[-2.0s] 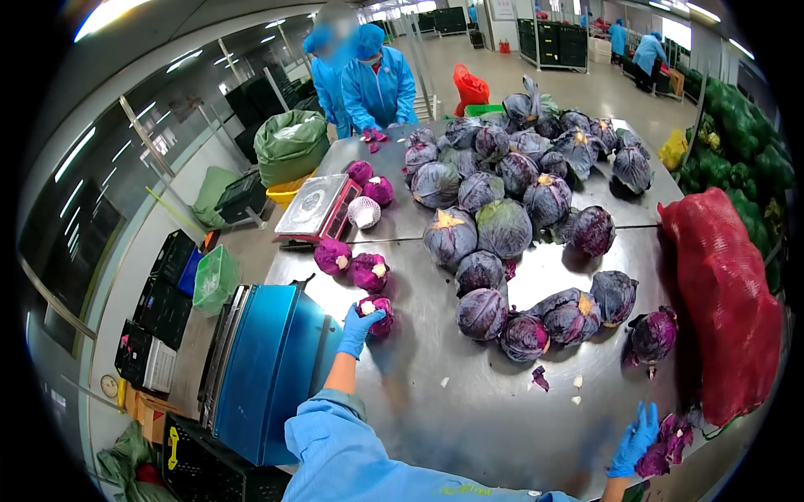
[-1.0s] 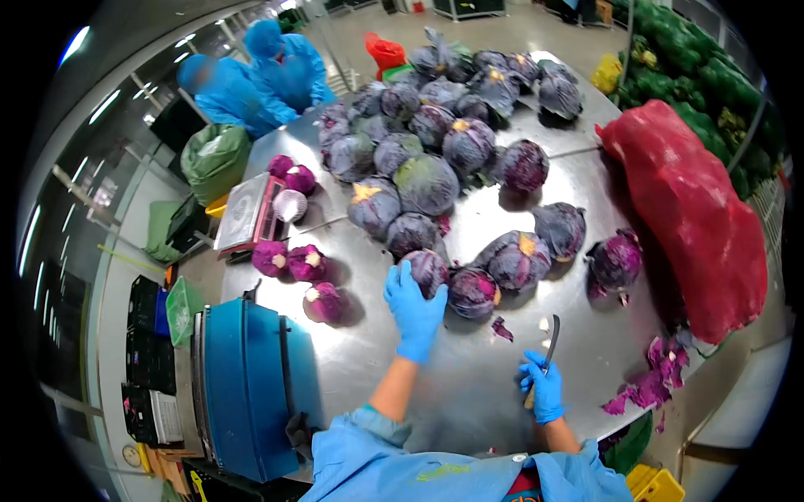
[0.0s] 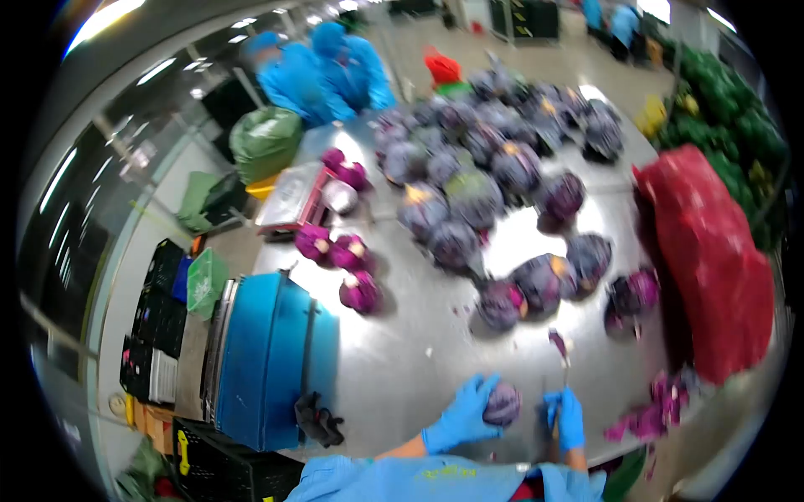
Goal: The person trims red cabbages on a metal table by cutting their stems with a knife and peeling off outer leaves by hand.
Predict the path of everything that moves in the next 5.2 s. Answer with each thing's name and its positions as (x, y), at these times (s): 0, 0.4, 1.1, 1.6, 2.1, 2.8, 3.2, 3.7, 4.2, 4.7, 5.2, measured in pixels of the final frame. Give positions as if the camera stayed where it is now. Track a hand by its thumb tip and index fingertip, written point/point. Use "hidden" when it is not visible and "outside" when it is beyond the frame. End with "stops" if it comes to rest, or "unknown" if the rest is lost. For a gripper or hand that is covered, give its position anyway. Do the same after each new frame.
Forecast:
red cabbage with pale stem: (499, 403) (493, 400) (495, 401) (498, 400) (490, 400) (470, 411) (470, 411) (477, 411) (467, 408) (469, 402) (452, 414)
curved knife with wooden handle: (562, 395) (523, 418) (524, 411) (524, 397) (512, 392) (510, 401) (510, 399) (514, 397) (493, 398) (492, 387) (562, 416)
left hand: (501, 429)/(493, 373) (507, 422)/(490, 368) (509, 418)/(493, 367) (514, 420)/(495, 371) (504, 424)/(487, 374) (413, 429)/(400, 395) (324, 452)/(305, 430) (488, 411)/(464, 384) (484, 424)/(456, 383) (485, 417)/(454, 376) (455, 423)/(442, 385)
right hand: (562, 389)/(549, 395) (525, 420)/(520, 428) (529, 410)/(521, 426) (526, 404)/(521, 404) (516, 398)/(515, 400) (497, 405)/(497, 395) (500, 402)/(500, 398) (501, 403)/(502, 393) (485, 408)/(489, 384) (487, 389)/(486, 381) (564, 401)/(570, 403)

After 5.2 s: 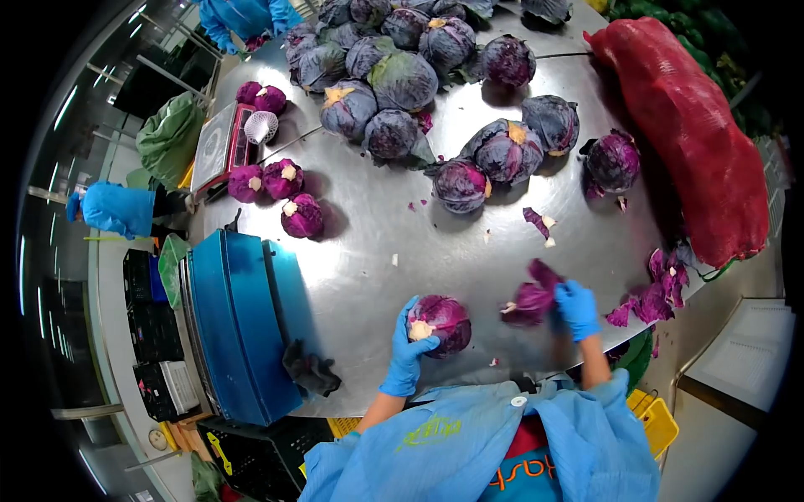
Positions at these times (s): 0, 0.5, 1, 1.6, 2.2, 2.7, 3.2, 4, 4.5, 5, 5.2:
red cabbage with pale stem: (438, 326) (476, 304) (481, 307) (487, 316) (466, 309) (503, 308) (485, 324) (464, 311) (488, 298) stops
curved knife with wooden handle: (559, 305) (520, 294) (508, 305) (522, 280) (569, 297) (525, 303) (520, 289) (528, 263) (562, 330) (518, 295) (518, 286)
large purple cabbage leaf: (531, 296) (612, 302) (612, 302) (612, 302) (612, 302) (612, 302) (612, 302) (612, 302) hidden hidden hidden
purple cabbage leaf piece: hidden hidden hidden (504, 286) (564, 270) (568, 271) (568, 271) hidden hidden hidden hidden
left hand: (442, 339)/(418, 297) (480, 315)/(462, 271) (504, 331)/(467, 273) (505, 338)/(473, 285) (481, 323)/(442, 291) (523, 330)/(494, 278) (497, 351)/(474, 299) (478, 327)/(452, 276) (509, 322)/(474, 267) (516, 316)/(474, 264) (519, 314)/(476, 263)
right hand: (557, 288)/(564, 289) (506, 295)/(498, 285) (498, 311)/(503, 284) (512, 278)/(515, 284) (561, 281)/(573, 264) (520, 307)/(525, 288) (524, 279)/(528, 284) (524, 269)/(526, 264) (561, 323)/(565, 325) (512, 300)/(523, 309) (514, 292)/(526, 300)

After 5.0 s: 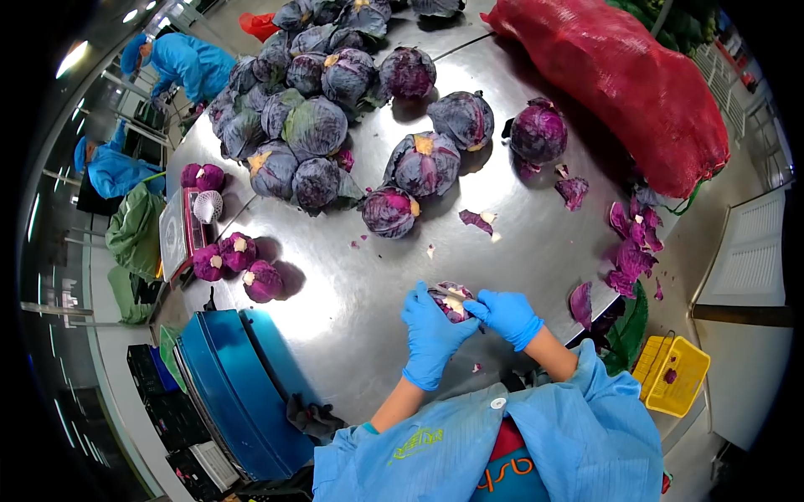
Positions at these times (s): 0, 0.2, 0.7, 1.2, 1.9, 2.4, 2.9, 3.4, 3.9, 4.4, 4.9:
red cabbage with pale stem: (450, 306) (450, 306) (452, 309) (420, 329) (433, 328) (424, 337) (431, 336) (428, 338) (421, 344) (425, 341) (426, 339)
curved knife with wooden handle: (472, 300) (470, 292) (465, 282) (559, 254) (430, 310) (528, 277) (587, 305) (537, 295) (482, 294) (449, 315) (438, 307)
pale cabbage stem piece: (483, 313) (483, 313) (483, 313) (483, 313) (483, 313) (483, 313) (483, 313) (561, 275) stops
purple cabbage leaf piece: hidden hidden hidden (544, 254) (538, 257) (538, 257) (538, 257) (579, 242) (598, 232) hidden hidden
purple cabbage leaf piece: hidden hidden hidden hidden hidden hidden hidden hidden (464, 302) (484, 270) (484, 270)
left hand: (475, 322)/(418, 285) (478, 319)/(420, 283) (475, 324)/(421, 286) (435, 355)/(393, 308) (452, 340)/(423, 295) (431, 353)/(404, 309) (439, 338)/(412, 308) (436, 343)/(406, 313) (428, 354)/(403, 314) (436, 352)/(399, 315) (437, 348)/(399, 311)
right hand: (465, 308)/(484, 312) (466, 299)/(484, 302) (466, 294)/(466, 283) (538, 265)/(548, 240) (438, 317)/(443, 307) (529, 283)/(530, 270) (586, 298)/(585, 286) (520, 275)/(520, 260) (474, 293)/(476, 285) (435, 325)/(436, 313) (438, 321)/(445, 313)

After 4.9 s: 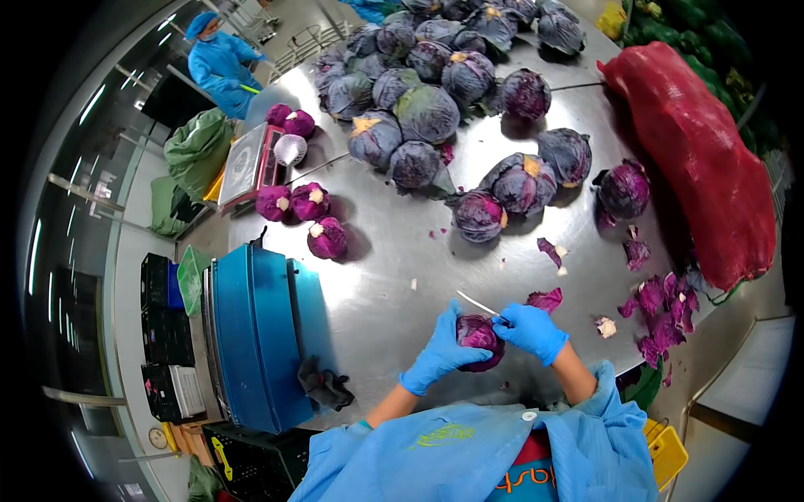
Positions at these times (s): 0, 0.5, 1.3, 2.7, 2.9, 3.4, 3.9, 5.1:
red cabbage with pale stem: (476, 343) (477, 337) (481, 332) (489, 330) (487, 326) (497, 322) (499, 322) (481, 338)
curved knife with wooden handle: (498, 316) (519, 321) (500, 312) (531, 310) (520, 332) (515, 322) (524, 321) (576, 310)
purple cabbage leaf piece: (544, 300) (544, 300) (544, 300) (544, 300) (544, 300) (544, 300) (544, 300) (562, 290)
left hand: (486, 354)/(458, 309) (485, 346)/(458, 312) (493, 345)/(464, 302) (491, 342)/(463, 298) (504, 343)/(464, 303) (511, 346)/(475, 295) (514, 343)/(475, 292) (490, 363)/(466, 311)
right hand: (494, 329)/(501, 324) (514, 326)/(516, 325) (500, 314)/(505, 307) (511, 319)/(513, 316) (514, 333)/(519, 345) (515, 329)/(528, 335) (519, 316)/(522, 318) (573, 292)/(581, 287)

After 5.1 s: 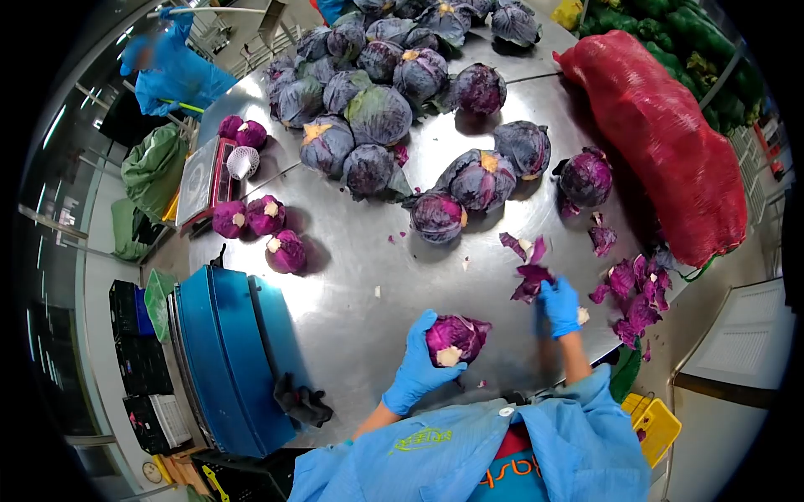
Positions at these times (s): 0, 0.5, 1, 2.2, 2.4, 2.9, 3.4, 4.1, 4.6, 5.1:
red cabbage with pale stem: (452, 341) (452, 340) (459, 350) (457, 334) (455, 332) (455, 329) (470, 334) (461, 339) (472, 338) (430, 329)
curved knife with wooden handle: (546, 301) (490, 312) (498, 297) (484, 340) (482, 339) (511, 328) (489, 317) (494, 321) (484, 312) (554, 291)
broad purple cabbage leaf: hidden hidden (474, 307) (486, 288) stops
left hand: (464, 365)/(434, 315) (467, 347)/(435, 316) (467, 373)/(446, 323) (464, 345)/(439, 307) (461, 339)/(440, 305) (460, 316)/(441, 309) (477, 353)/(460, 294) (472, 366)/(449, 316) (485, 363)/(462, 312) (435, 337)/(406, 299)
right hand: (541, 284)/(549, 278) (472, 325)/(470, 322) (495, 303)/(502, 303) (485, 354)/(482, 335) (483, 353)/(480, 335) (516, 339)/(520, 327) (468, 331)/(476, 321) (476, 330)/(481, 312) (480, 324)/(483, 313) (546, 288)/(554, 266)

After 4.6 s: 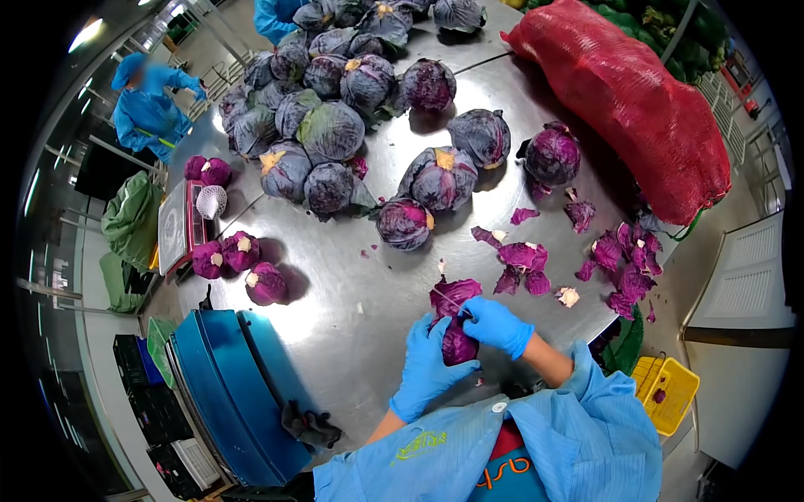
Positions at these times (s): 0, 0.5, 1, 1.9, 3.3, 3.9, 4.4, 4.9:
red cabbage with pale stem: (456, 341) (413, 339) (413, 330) (466, 330) (456, 322) (465, 321) (466, 324) (465, 333)
curved knife with wooden handle: (466, 312) (534, 279) (504, 293) (573, 272) (469, 315) (485, 316) (482, 300) (475, 305)
broad purple cabbage leaf: (454, 295) (454, 295) (480, 288) hidden hidden hidden hidden hidden
heap of purple leaf scraps: (627, 265) (627, 265) (627, 265) (640, 269) (639, 247) stops
left hand: (474, 364)/(442, 317) (420, 346)/(384, 312) (432, 356)/(384, 311) (488, 348)/(445, 301) (479, 340)/(426, 304) (487, 340)/(434, 300) (490, 342)/(438, 303) (481, 344)/(458, 302)
right hand: (464, 325)/(466, 313) (526, 278)/(529, 254) (493, 283)/(491, 267) (570, 257)/(574, 244) (477, 328)/(470, 323) (483, 333)/(481, 315) (477, 315)/(474, 301) (469, 325)/(480, 314)

